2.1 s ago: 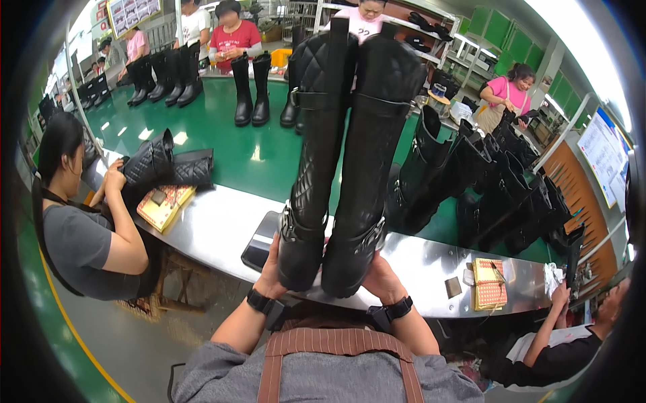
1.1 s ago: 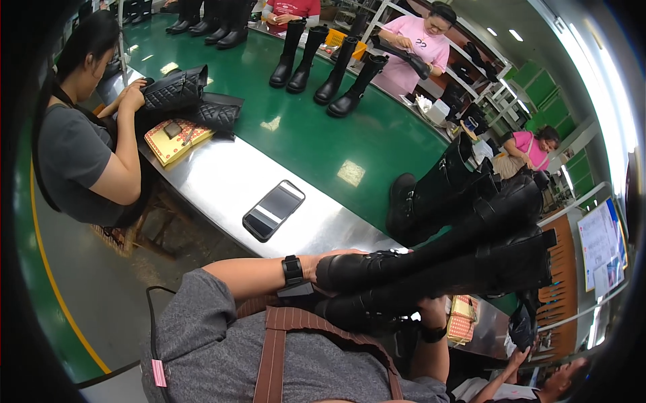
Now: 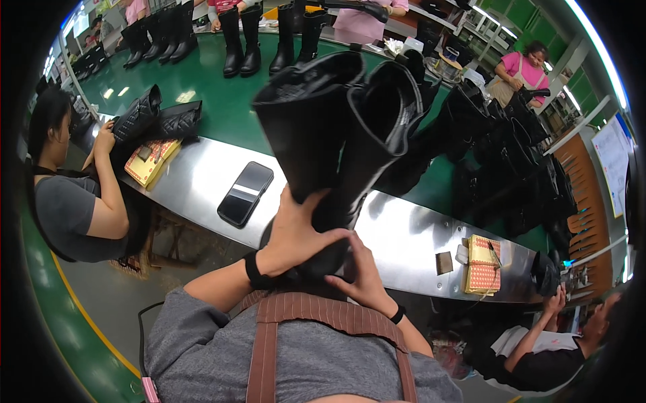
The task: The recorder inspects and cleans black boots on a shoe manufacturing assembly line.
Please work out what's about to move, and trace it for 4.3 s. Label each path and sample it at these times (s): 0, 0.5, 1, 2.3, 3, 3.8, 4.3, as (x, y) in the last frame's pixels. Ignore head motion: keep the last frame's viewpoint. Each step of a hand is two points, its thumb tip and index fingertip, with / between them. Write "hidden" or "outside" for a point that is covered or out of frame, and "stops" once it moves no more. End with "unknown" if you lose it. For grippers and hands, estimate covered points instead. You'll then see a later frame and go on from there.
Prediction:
pair of tall black buckled boots: (328, 166) (359, 175) (303, 136) (355, 52) (346, 54) stops
pair of tall black buckled boots: (414, 151) (414, 151) (414, 151) (414, 151) (414, 116) (399, 107) (404, 103)
left hand: (344, 233)/(327, 190) (347, 221)/(337, 189) (310, 149)/(297, 142) (342, 94)/(343, 95) (422, 154)/(408, 129) (377, 133)/(371, 123) (372, 119)/(362, 109)
right hand: (330, 279)/(354, 232) (331, 285)/(344, 242) (373, 271)/(376, 264) (376, 266)/(381, 267) (374, 264)/(379, 267) stops

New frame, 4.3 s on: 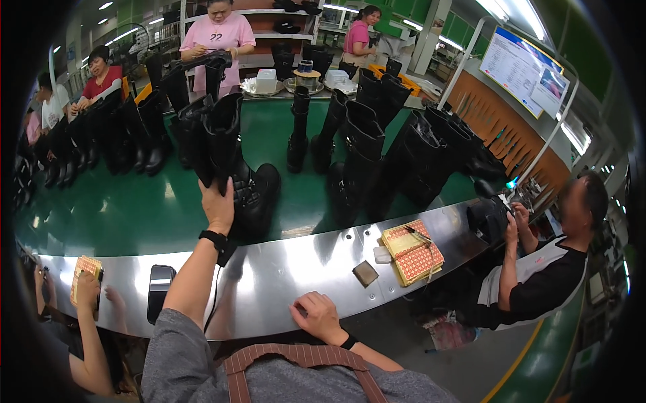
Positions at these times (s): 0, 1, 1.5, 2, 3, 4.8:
pair of tall black buckled boots: (228, 161) (130, 186) (132, 181) (132, 181) hidden hidden
pair of tall black buckled boots: (314, 131) (314, 131) (314, 131) (310, 130) (249, 258) (251, 265)
left hand: (228, 179)/(217, 174) (139, 201)/(125, 198) (237, 201)/(234, 167) (337, 126)/(328, 102) (261, 267)/(267, 245) (236, 283)/(233, 254)
right hand: (294, 306)/(300, 306) (297, 304)/(302, 305) (296, 304)/(301, 305) (293, 308)/(298, 309) (279, 275)/(287, 253) (284, 280)/(283, 257)

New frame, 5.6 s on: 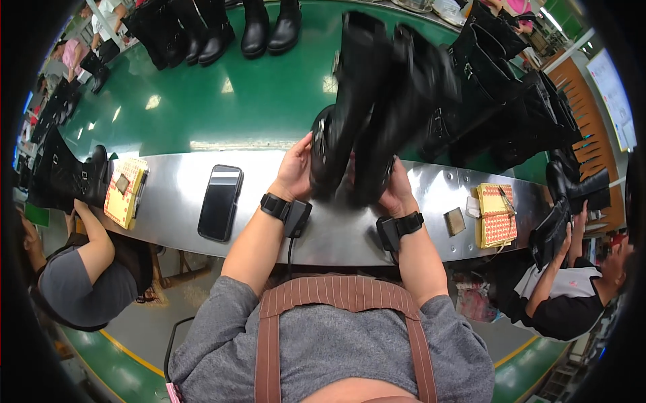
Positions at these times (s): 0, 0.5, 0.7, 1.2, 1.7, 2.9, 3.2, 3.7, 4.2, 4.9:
pair of tall black buckled boots: (371, 116) (353, 90) (354, 92) (355, 90) (390, 110) (392, 174) (388, 175) (391, 180) (350, 46) (338, 14)
left hand: (311, 130)/(340, 131) (294, 130)/(312, 124) (296, 129)/(314, 122) (298, 138)/(309, 128) (304, 134)/(335, 128) (354, 210)/(362, 161) (352, 209)/(363, 163) (363, 205)/(365, 154) (265, 137)/(281, 137) (295, 149)/(304, 151)
right hand: (394, 146)/(363, 141) (401, 149)/(382, 141) (403, 146)/(384, 139) (403, 152)/(384, 142) (379, 166)/(407, 135) (393, 236)/(423, 196) (421, 251)/(446, 183) (406, 228)/(425, 190) outside outside

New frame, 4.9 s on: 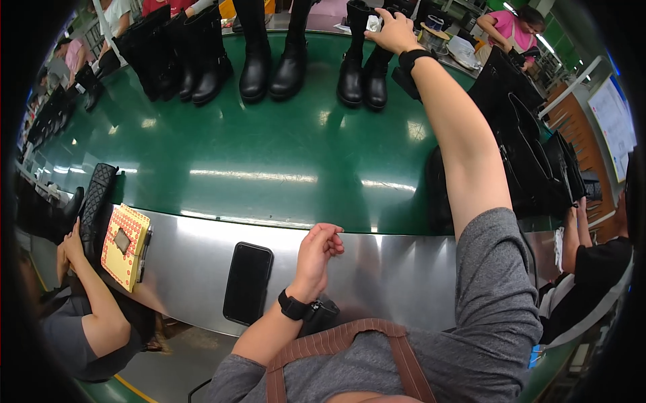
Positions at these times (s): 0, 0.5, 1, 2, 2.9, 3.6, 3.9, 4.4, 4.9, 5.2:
pair of tall black buckled boots: (364, 60) (340, 57) stops
left hand: (329, 228)/(338, 230) (327, 221)/(335, 222) (327, 226)/(327, 226) (316, 304)/(305, 289) (348, 299)/(332, 279) (337, 303)/(324, 282) (333, 310)/(320, 289) (327, 309)/(316, 289) (326, 309)/(315, 289) (349, 328)/(341, 305)
right hand: (367, 36)/(377, 11) (389, 237)/(383, 229) (413, 229)/(404, 229) (406, 224)/(398, 223) (431, 213)/(421, 208) (423, 218)/(415, 212) (422, 227)/(413, 221) (418, 228)/(407, 223) (417, 226)/(407, 220) (412, 233)/(405, 228)

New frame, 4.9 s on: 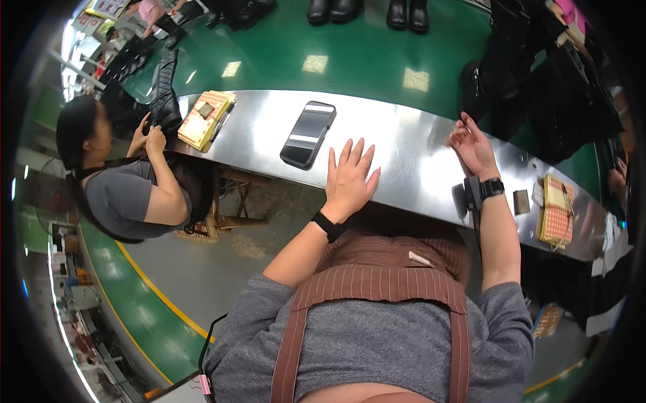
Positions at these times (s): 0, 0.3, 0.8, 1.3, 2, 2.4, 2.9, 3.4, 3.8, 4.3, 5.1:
pair of tall black buckled boots: (510, 86) (510, 86) (511, 71) (488, 41) (325, 18) (327, 12) stops
left hand: (377, 171)/(371, 147) (393, 180)/(391, 159) (528, 124)/(512, 77) (481, 49)/(473, 36) (327, 28)/(309, 24) (315, 14)/(298, 8) unknown
right hand: (471, 122)/(463, 116) (466, 125)/(459, 120) (466, 123)/(451, 118) (456, 127)/(451, 122) (466, 127)/(459, 122) (463, 127)/(456, 123) (465, 128)/(459, 123) (465, 127)/(457, 122) (531, 84)/(528, 78) (553, 65)/(563, 58) outside

